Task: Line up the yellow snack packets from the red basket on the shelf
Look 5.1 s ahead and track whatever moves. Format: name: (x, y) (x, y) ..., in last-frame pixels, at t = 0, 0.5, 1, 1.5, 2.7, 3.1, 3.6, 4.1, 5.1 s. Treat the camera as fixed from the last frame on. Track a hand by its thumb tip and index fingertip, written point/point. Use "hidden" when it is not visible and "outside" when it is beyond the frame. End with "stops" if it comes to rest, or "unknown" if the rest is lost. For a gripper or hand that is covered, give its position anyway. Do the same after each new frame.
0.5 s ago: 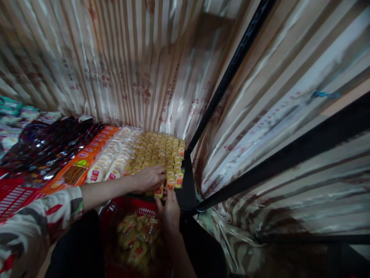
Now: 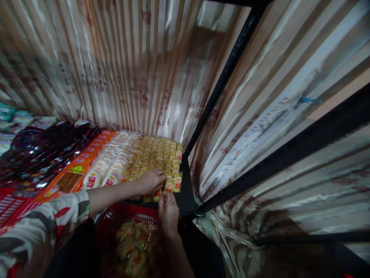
yellow snack packet: (158, 192) (176, 176) (187, 157) (182, 160) (178, 159) hidden hidden hidden hidden
yellow snack packet: (148, 194) (148, 194) (148, 194) (148, 194) (149, 192) (171, 173) (188, 158) (182, 160) (180, 163)
left hand: (162, 185)/(163, 185) (177, 166)/(180, 164) (188, 154)/(190, 154) (181, 155)/(183, 155) unknown
right hand: (163, 197)/(160, 197) (183, 180)/(181, 178) (192, 160)/(191, 157) unknown

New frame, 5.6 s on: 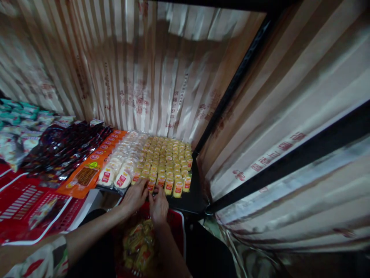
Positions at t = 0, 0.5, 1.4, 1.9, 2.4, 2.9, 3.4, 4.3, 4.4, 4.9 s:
yellow snack packet: (145, 191) (169, 173) (193, 164) (192, 167) (191, 167) (191, 167) (191, 167) hidden hidden hidden
yellow snack packet: (141, 188) (141, 188) (141, 188) (141, 188) (141, 188) (141, 188) (139, 186) (200, 164) (199, 166) (194, 169)
left hand: (147, 188)/(150, 180) (168, 172)/(166, 170) (195, 165)/(192, 162) (190, 161)/(193, 163) unknown
right hand: (153, 193)/(155, 186) (170, 183)/(173, 174) (198, 171)/(195, 169) (198, 170)/(190, 173) (201, 171)/(191, 173) (170, 188)/(167, 182) (143, 187)/(147, 179) (203, 172)/(204, 165) (202, 174)/(203, 168) (197, 175)/(195, 171)

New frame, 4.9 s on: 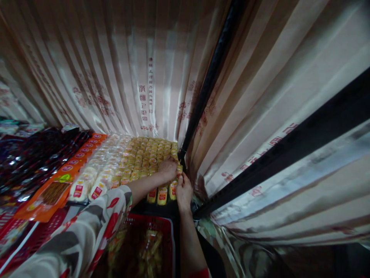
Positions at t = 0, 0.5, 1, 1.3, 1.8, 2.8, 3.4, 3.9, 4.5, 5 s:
yellow snack packet: (173, 191) (173, 191) (174, 191) (178, 190) (179, 179) stops
yellow snack packet: (162, 195) (162, 195) (162, 195) (162, 195) (162, 195) (162, 195) (161, 197) (171, 186) stops
left hand: (177, 170)/(177, 166) (174, 169)/(177, 170) (174, 172)/(178, 172) (161, 201)/(167, 202) (158, 217)/(165, 219) (154, 214)/(161, 214) (152, 219)/(158, 208) (166, 209)/(170, 194) (159, 214)/(167, 206) unknown
right hand: (182, 177)/(181, 172) (182, 178)/(183, 173) (171, 192)/(178, 184) (174, 192)/(181, 184) (178, 183)/(183, 177) (178, 184)/(176, 183) (160, 203)/(164, 196) (172, 193)/(177, 185) (171, 194)/(170, 193) (133, 251)/(129, 250)

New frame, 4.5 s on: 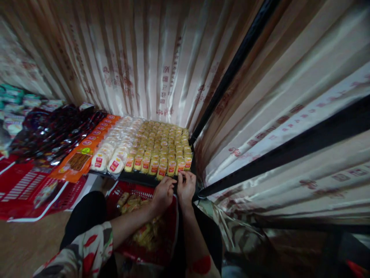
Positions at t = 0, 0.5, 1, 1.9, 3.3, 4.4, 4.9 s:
yellow snack packet: hidden hidden hidden (155, 185) hidden (191, 138) (191, 138)
right hand: (181, 174)/(180, 173) (145, 215)/(140, 213) (139, 221)/(135, 210) (160, 191)/(158, 187) (191, 160)/(191, 155) (154, 210)/(150, 208) unknown

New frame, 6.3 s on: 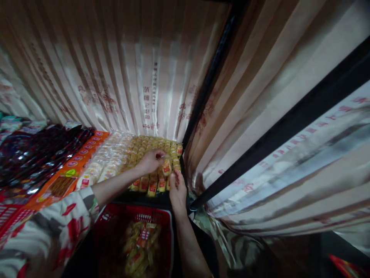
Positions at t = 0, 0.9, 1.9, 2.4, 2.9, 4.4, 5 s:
yellow snack packet: (166, 166) (183, 151) (180, 151) (180, 151) (180, 151) hidden hidden
yellow snack packet: hidden hidden hidden hidden (140, 232) hidden (180, 155)
left hand: (163, 159)/(166, 158) (182, 150)/(184, 151) (129, 258)/(132, 254) (131, 262)/(137, 257) (133, 231)/(134, 225) (187, 152)/(188, 152) (158, 199)/(163, 200)
right hand: (172, 175)/(173, 170) (177, 173)/(178, 168) (141, 246)/(138, 243) unknown

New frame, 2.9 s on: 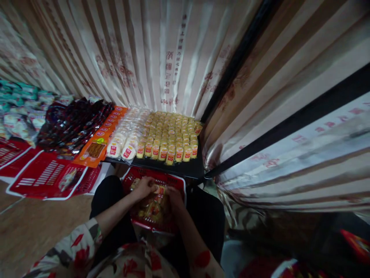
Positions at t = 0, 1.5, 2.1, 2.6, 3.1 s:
yellow snack packet: (160, 189) hidden (199, 130) stops
left hand: (155, 187)/(155, 184) (206, 128)/(207, 128) (178, 165)/(182, 166) (150, 206)/(151, 206) (150, 196)/(151, 194)

